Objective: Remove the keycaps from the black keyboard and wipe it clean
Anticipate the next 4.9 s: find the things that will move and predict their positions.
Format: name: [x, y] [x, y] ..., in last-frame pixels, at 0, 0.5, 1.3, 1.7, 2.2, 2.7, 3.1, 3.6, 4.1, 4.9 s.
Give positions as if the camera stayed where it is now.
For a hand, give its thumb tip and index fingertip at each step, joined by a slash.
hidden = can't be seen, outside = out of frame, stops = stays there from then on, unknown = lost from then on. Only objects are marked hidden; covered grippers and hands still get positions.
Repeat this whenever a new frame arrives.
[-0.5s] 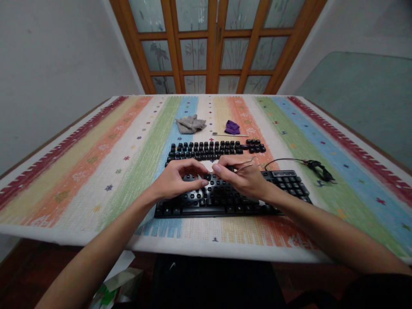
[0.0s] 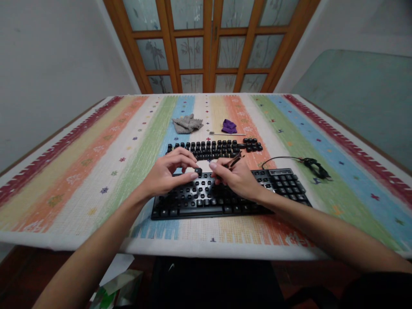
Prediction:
wire keycap puller: [228, 166] [209, 192] [203, 182] [202, 180] [202, 179] [202, 180] [202, 180] [203, 180] [205, 182] [215, 168]
black keycap: [198, 172] [192, 161] hidden hidden hidden hidden hidden hidden [179, 166] [179, 166]
black keycap: hidden hidden hidden hidden hidden hidden hidden hidden [198, 201] [200, 191]
left hand: [198, 174]/[198, 170] [195, 163]/[197, 161] [196, 164]/[195, 163] [194, 164]/[193, 161] [194, 166]/[194, 162] [193, 165]/[195, 163] [193, 165]/[194, 164] [192, 168]/[193, 170] [193, 196]/[194, 197] [195, 195]/[198, 187]
right hand: [209, 166]/[215, 183] [192, 196]/[209, 205] [186, 192]/[205, 199] [186, 188]/[202, 200] [187, 187]/[201, 199] [187, 188]/[203, 200] [187, 187]/[201, 200] [189, 185]/[200, 198] [192, 187]/[204, 200] [202, 170]/[210, 184]

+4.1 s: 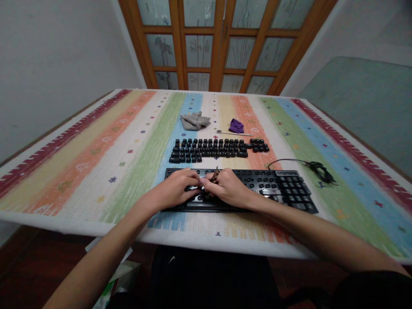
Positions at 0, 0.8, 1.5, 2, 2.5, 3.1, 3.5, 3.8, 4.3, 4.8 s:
wire keycap puller: [213, 178] [224, 165] [235, 171] [238, 173] [237, 173] [235, 175] [234, 175] [230, 179] [224, 185] [224, 185]
black keycap: [206, 195] [207, 186] [202, 166] [208, 157] [204, 158] hidden hidden hidden hidden [194, 160]
left hand: [199, 191]/[201, 192] [202, 190]/[205, 182] [200, 167]/[206, 164] [207, 160]/[211, 156] [209, 162]/[206, 161] [208, 163]/[205, 160] [207, 162]/[204, 161] [206, 161]/[204, 161] [200, 165]/[204, 165] [201, 181]/[205, 178]
right hand: [201, 181]/[211, 195] [211, 165]/[218, 180] [219, 174]/[231, 187] [222, 176]/[233, 189] [220, 177]/[232, 189] [218, 179]/[232, 191] [217, 179]/[231, 192] [215, 182]/[226, 194] [210, 186]/[230, 196] [208, 187]/[221, 199]

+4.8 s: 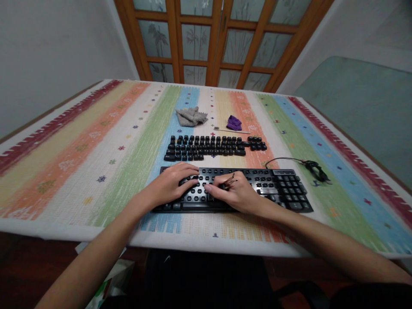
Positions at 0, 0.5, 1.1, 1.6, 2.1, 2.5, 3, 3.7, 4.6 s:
wire keycap puller: [222, 185] [215, 189] [223, 167] [233, 167] [242, 172] [237, 186] [232, 188] [223, 182] [233, 167]
black keycap: [210, 197] [210, 193] [209, 188] [214, 185] [212, 168] [207, 157] [206, 157] hidden [202, 156]
left hand: [197, 181]/[202, 177] [196, 184]/[200, 180] [198, 184]/[202, 179] [214, 191]/[216, 186] [211, 171]/[211, 169] [209, 159]/[207, 158] [209, 158]/[207, 158] [207, 158]/[205, 158] [216, 194]/[218, 186]
right hand: [206, 187]/[219, 199] [202, 193]/[216, 202] [206, 168]/[214, 183] [213, 171]/[224, 184] [224, 173]/[233, 188] [220, 189]/[228, 200] [216, 192]/[226, 203] [207, 187]/[224, 197] [218, 168]/[222, 184]

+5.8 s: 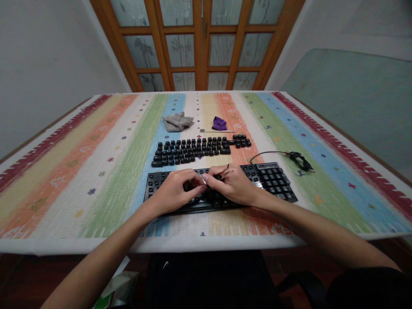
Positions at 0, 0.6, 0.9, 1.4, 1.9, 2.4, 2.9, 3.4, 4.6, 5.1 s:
wire keycap puller: [218, 175] [220, 175] [218, 181] [223, 171] [228, 160] [230, 158] [232, 156] [239, 153] [228, 170] [228, 183]
black keycap: [203, 183] [203, 182] [200, 180] [197, 173] [194, 170] [201, 169] [206, 169] [201, 159] [198, 154] [192, 157]
left hand: [205, 187]/[202, 189] [201, 183]/[199, 186] [200, 180]/[198, 182] [197, 175]/[195, 177] [196, 171]/[197, 170] [200, 173]/[202, 170] [204, 174]/[208, 171] [200, 163]/[201, 158] [196, 156]/[200, 153] [177, 172]/[178, 170]
right hand: [203, 177]/[214, 189] [204, 176]/[212, 187] [205, 183]/[210, 191] [208, 173]/[207, 178] [214, 158]/[213, 168] [216, 156]/[214, 166] [220, 152]/[217, 163] [225, 148]/[222, 158] [213, 171]/[220, 185] [212, 186]/[221, 199]

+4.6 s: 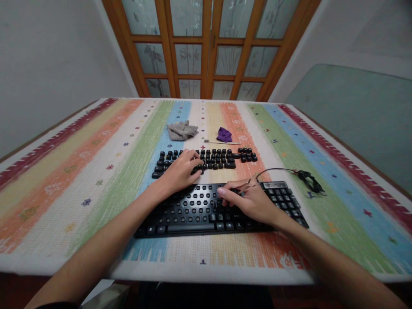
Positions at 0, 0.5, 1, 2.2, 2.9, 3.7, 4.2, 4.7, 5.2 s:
wire keycap puller: [235, 191] [235, 206] [222, 209] [236, 185] [246, 197] [247, 190] [243, 200] [241, 205] [242, 206]
black keycap: hidden [213, 218] [213, 218] [216, 201] [219, 196] [215, 182] [207, 170] stops
left hand: [200, 170]/[204, 167] [179, 187]/[180, 184] [182, 194]/[181, 188] [212, 211]/[210, 200] [221, 203]/[220, 198] [214, 186]/[214, 184] [208, 174]/[205, 175] stops
right hand: [218, 191]/[225, 206] [217, 209]/[226, 224] [206, 213]/[216, 226] [218, 184]/[221, 200] [227, 194]/[231, 207] [229, 187]/[232, 203] [226, 198]/[233, 213] [224, 206]/[229, 217] [225, 208]/[229, 219]

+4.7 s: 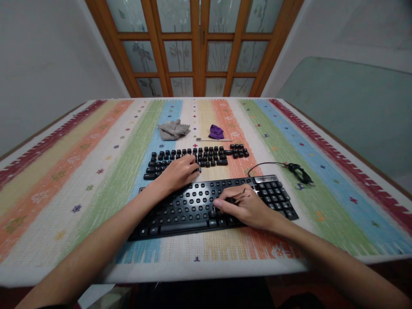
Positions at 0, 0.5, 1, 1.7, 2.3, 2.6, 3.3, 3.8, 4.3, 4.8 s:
wire keycap puller: [231, 201] [232, 202] [233, 204] [231, 205] [216, 191] [228, 178] [263, 170] [273, 177] [272, 177] [265, 182]
black keycap: [213, 214] [213, 214] [213, 214] [213, 214] [211, 210] [216, 207] [227, 201] [217, 207] [205, 205] [207, 168]
left hand: [198, 172]/[197, 173] [199, 172]/[198, 171] [192, 175]/[191, 174] [194, 199]/[190, 188] [195, 200]/[190, 189] [195, 199]/[189, 188] [220, 211]/[226, 202] [218, 211]/[217, 209] [204, 206]/[209, 207] [207, 170]/[209, 169]
right hand: [214, 203]/[221, 214] [215, 205]/[221, 215] [217, 207]/[223, 218] [214, 206]/[221, 219] [201, 196]/[213, 212] [211, 179]/[218, 200] [241, 165]/[243, 184] [251, 171]/[252, 190] [251, 173]/[252, 191] [246, 177]/[252, 196]

